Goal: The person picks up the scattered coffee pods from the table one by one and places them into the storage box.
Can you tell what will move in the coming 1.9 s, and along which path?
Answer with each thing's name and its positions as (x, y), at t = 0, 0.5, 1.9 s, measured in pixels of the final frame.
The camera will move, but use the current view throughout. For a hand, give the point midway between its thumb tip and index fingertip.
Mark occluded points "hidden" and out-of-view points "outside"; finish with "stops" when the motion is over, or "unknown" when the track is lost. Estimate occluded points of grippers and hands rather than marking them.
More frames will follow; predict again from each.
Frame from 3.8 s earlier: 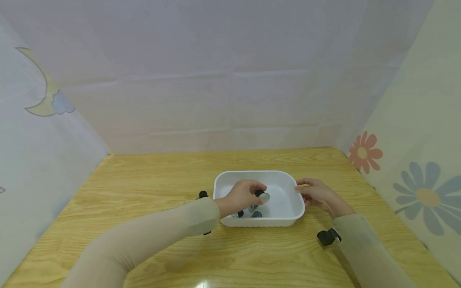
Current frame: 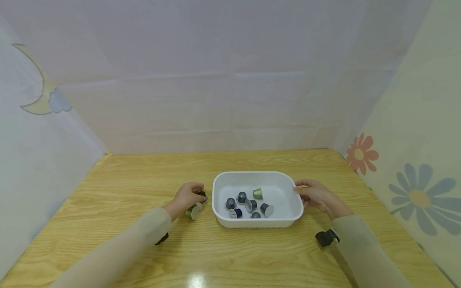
black coffee pod: (202, 196) (202, 196) (219, 181)
left hand: (208, 193) (209, 193) (226, 177)

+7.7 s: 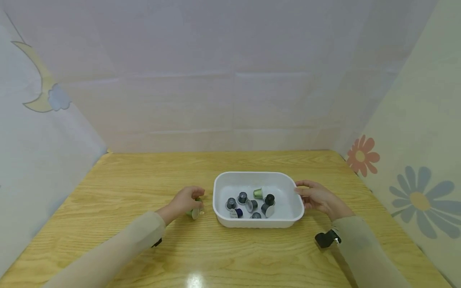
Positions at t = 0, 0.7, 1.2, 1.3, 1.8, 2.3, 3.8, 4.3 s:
green coffee pod: (198, 201) (198, 201) (199, 188) (200, 185) (206, 179) (216, 179) (231, 182) (232, 182)
left hand: (208, 200) (207, 197) (208, 184) (209, 181) (215, 174) (225, 173) (239, 178) (240, 178)

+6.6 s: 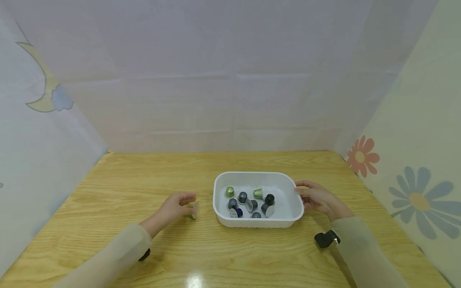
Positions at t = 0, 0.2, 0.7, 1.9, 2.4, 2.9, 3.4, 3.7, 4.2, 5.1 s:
green coffee pod: (192, 210) (193, 210) (193, 211) (195, 199) (201, 190) (208, 187) (218, 185) (222, 184) (229, 183) (238, 180)
left hand: (200, 203) (200, 206) (202, 210) (202, 196) (207, 188) (215, 185) (225, 184) (230, 183) (237, 182) (246, 179)

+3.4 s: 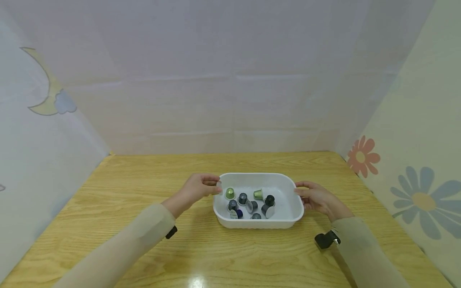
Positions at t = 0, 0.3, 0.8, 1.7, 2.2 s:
green coffee pod: (218, 186) (222, 186) (229, 184) (237, 181) (243, 176)
left hand: (225, 185) (230, 184) (237, 184) (245, 180) (252, 175)

